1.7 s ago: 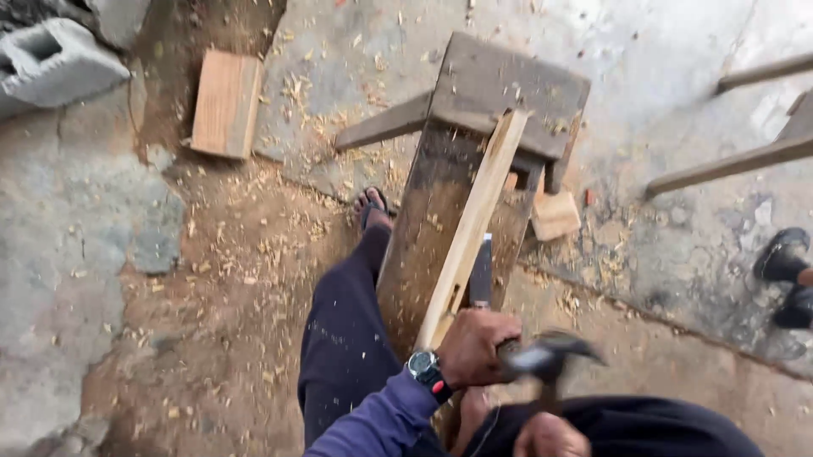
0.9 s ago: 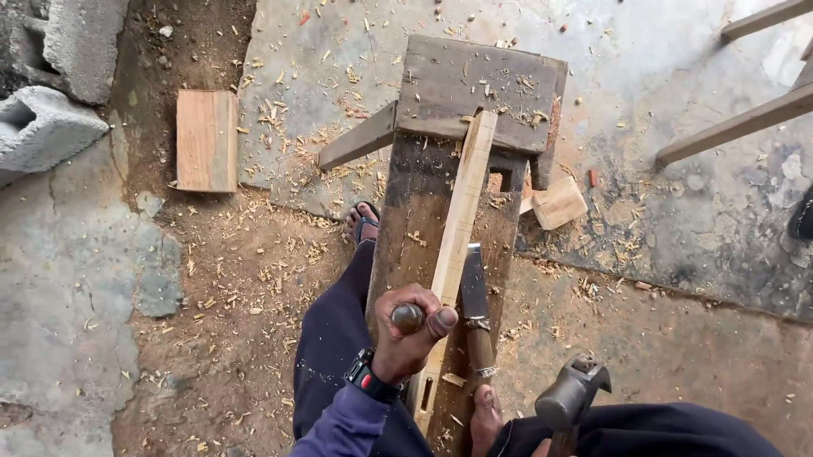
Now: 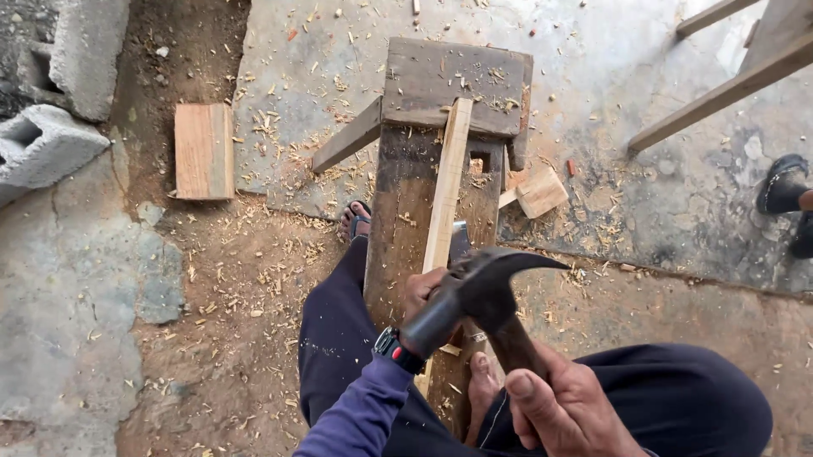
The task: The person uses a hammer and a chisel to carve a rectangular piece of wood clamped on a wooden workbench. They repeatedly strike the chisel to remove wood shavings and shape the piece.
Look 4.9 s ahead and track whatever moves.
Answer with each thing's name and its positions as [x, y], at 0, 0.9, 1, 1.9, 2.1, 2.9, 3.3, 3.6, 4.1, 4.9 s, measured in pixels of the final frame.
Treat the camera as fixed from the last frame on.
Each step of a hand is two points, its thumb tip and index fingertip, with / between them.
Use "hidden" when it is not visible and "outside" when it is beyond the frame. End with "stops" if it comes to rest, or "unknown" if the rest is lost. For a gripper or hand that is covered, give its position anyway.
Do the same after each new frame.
claw hammer with dark handle: [508, 336] [568, 415] [573, 422] [541, 330] [579, 240] [558, 259] [598, 159] [503, 214] [514, 231] [596, 193]
narrow chisel with wooden handle: [438, 294] [467, 289] [468, 293] [474, 239] [473, 236] [464, 229] [470, 201] [455, 209] [454, 215] [497, 272]
left hand: [468, 304]/[468, 288] [498, 285]/[485, 286] [507, 298]/[485, 298] [511, 236]/[489, 242] [507, 232]/[485, 241] [497, 225]/[485, 229] [498, 199]/[483, 211] [481, 207]/[481, 207] [477, 208]/[472, 212] [533, 305]/[507, 303]

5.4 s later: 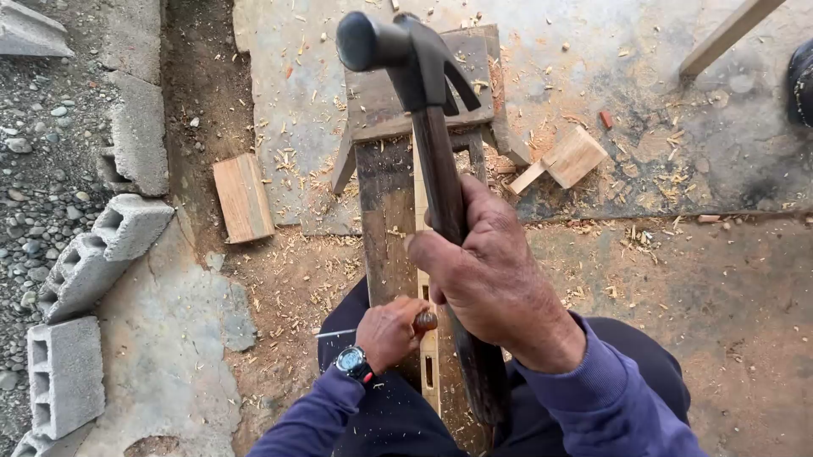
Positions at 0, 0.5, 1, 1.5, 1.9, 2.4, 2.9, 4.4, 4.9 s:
claw hammer with dark handle: [441, 178] [443, 180] [463, 178] [469, 213] [458, 263] [454, 256] [495, 320] [496, 361] [489, 357]
narrow chisel with wooden handle: [387, 326] [407, 299] [416, 235] [415, 233] [420, 228] [414, 230] [394, 291] [429, 332] [422, 296]
left hand: [427, 329]/[425, 310] [427, 286]/[424, 280] [451, 240]/[447, 242] [448, 228]/[436, 234] [447, 222]/[438, 220] [441, 228]/[431, 230] [431, 294]/[417, 297] [458, 339]/[446, 326] [454, 287]/[442, 282]
right hand: [417, 239]/[414, 211] [413, 242]/[422, 222] [426, 244]/[434, 228] [442, 266]/[452, 246] [462, 289]/[480, 275] [455, 291]/[471, 286] [462, 355]/[478, 351] [481, 390]/[480, 366] [492, 375]/[483, 404]

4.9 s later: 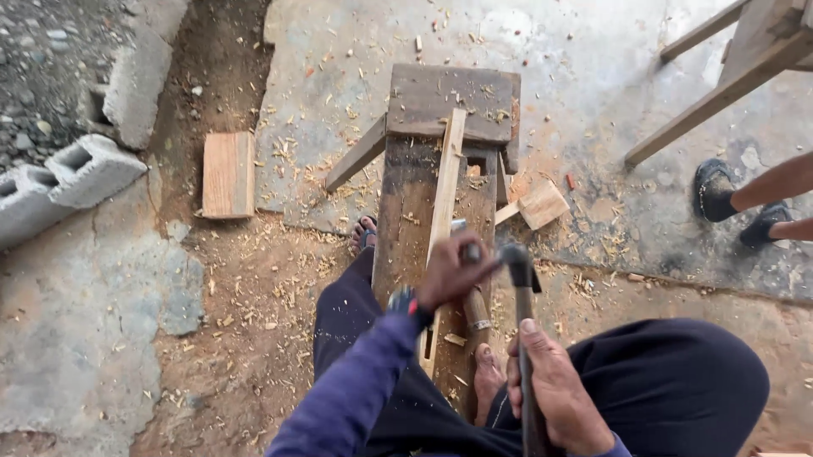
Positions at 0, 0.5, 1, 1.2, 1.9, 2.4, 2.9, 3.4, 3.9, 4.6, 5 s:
claw hammer with dark handle: [525, 311] [532, 357] [551, 358] [557, 362] [541, 360] [538, 360] [539, 361] [538, 363] [549, 358] [612, 400] [593, 444]
narrow chisel with wooden handle: [466, 258] [448, 319] [441, 331] [440, 327] [404, 305] [421, 293] [446, 337] [445, 336] [408, 261] [497, 320] [458, 332]
left hand: [498, 251]/[487, 246] [487, 320]/[464, 324] [446, 380]/[447, 378] [445, 373]/[445, 368] [441, 299]/[434, 294] [458, 291]/[451, 289] [482, 350]/[471, 343] [452, 386]/[455, 380] [437, 271]/[459, 247] [521, 372]/[543, 359] [485, 378]/[494, 373]
right hand: [527, 325]/[513, 355] [539, 380]/[524, 403] [555, 369]/[534, 396] [562, 371]/[537, 395] [548, 375]/[524, 396] [545, 376]/[520, 398] [545, 372]/[521, 396] [545, 377]/[522, 398] [557, 373]/[528, 393] [574, 418]/[572, 414] [508, 446]/[521, 437]

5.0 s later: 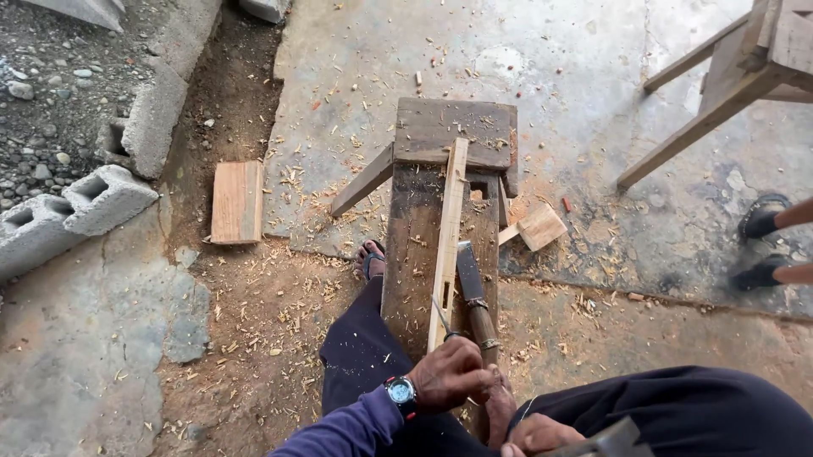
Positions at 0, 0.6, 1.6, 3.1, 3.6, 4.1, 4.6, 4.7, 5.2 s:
claw hammer with dark handle: [591, 444] [483, 453] [483, 401] [473, 409] outside [512, 401] outside outside [510, 448]
narrow chisel with wooden handle: [455, 343] [458, 350] [450, 336] [445, 345] [443, 356] [445, 327] [456, 360] [453, 348] [460, 360]
left hand: [483, 386]/[491, 380] [485, 401]/[484, 388] [471, 379]/[461, 363] [462, 378]/[456, 367] [463, 379]/[455, 367] [474, 325]/[454, 319] [484, 387]/[460, 376] [483, 373]/[461, 365] [493, 395]/[471, 381]
right hand: [510, 453]/[521, 444] outside/[476, 446] [472, 437]/[493, 417] [464, 440]/[480, 422] outside/[474, 450] [495, 419]/[505, 398] outside/[502, 449] outside/[515, 455] outside/[534, 447]

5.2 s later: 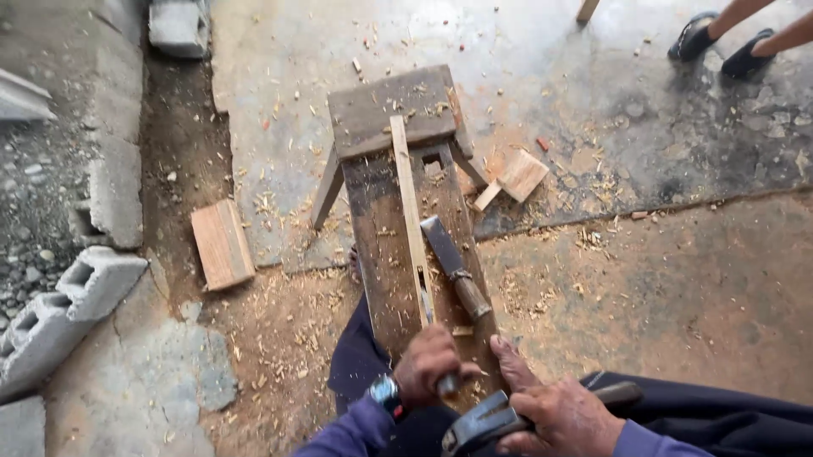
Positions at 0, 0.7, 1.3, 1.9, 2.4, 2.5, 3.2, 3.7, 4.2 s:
claw hammer with dark handle: [508, 423] [517, 433] [478, 451] [476, 408] [499, 371] [501, 376] [479, 438] [471, 417] [510, 432]
narrow chisel with wooden handle: [438, 349] [444, 351] [438, 352] [429, 334] [428, 255] [423, 270] [430, 348] [431, 337] [429, 348]
left hand: [478, 375]/[454, 367] [485, 374]/[461, 372] [471, 378]/[451, 376] [465, 368]/[446, 365] [461, 255]/[435, 260] [461, 286]/[437, 285] [461, 388]/[443, 372] [456, 378]/[444, 366] [458, 377]/[439, 364]
right hand: [507, 444]/[533, 415] [515, 444]/[521, 420] [479, 444]/[491, 412] [476, 428]/[492, 394] [490, 394]/[497, 373] [492, 400]/[490, 380] outside/[494, 432] [471, 433]/[484, 407] [492, 449]/[504, 428]

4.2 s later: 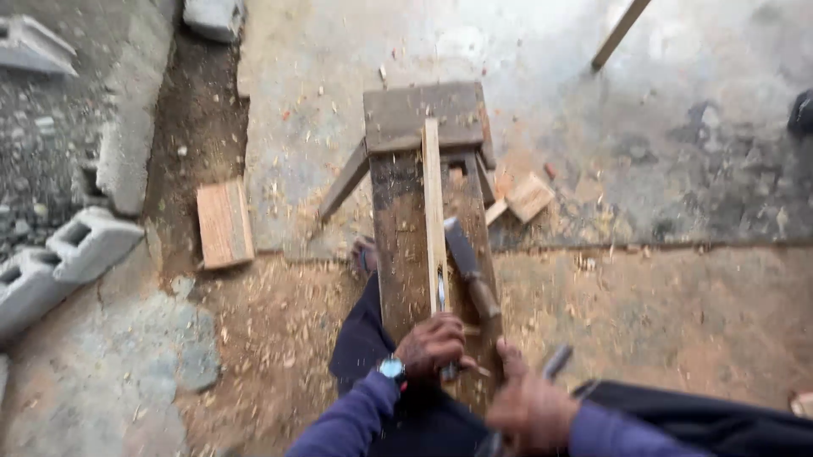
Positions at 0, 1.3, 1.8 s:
claw hammer with dark handle: [514, 419] [584, 168] [596, 155]
narrow chisel with wooden handle: [446, 330] [402, 311] [413, 317]
left hand: [472, 360]/[455, 346] [437, 312]/[438, 266] [449, 315]/[438, 262]
right hand: [496, 433]/[509, 414] [627, 136]/[568, 178] [633, 129]/[575, 173]

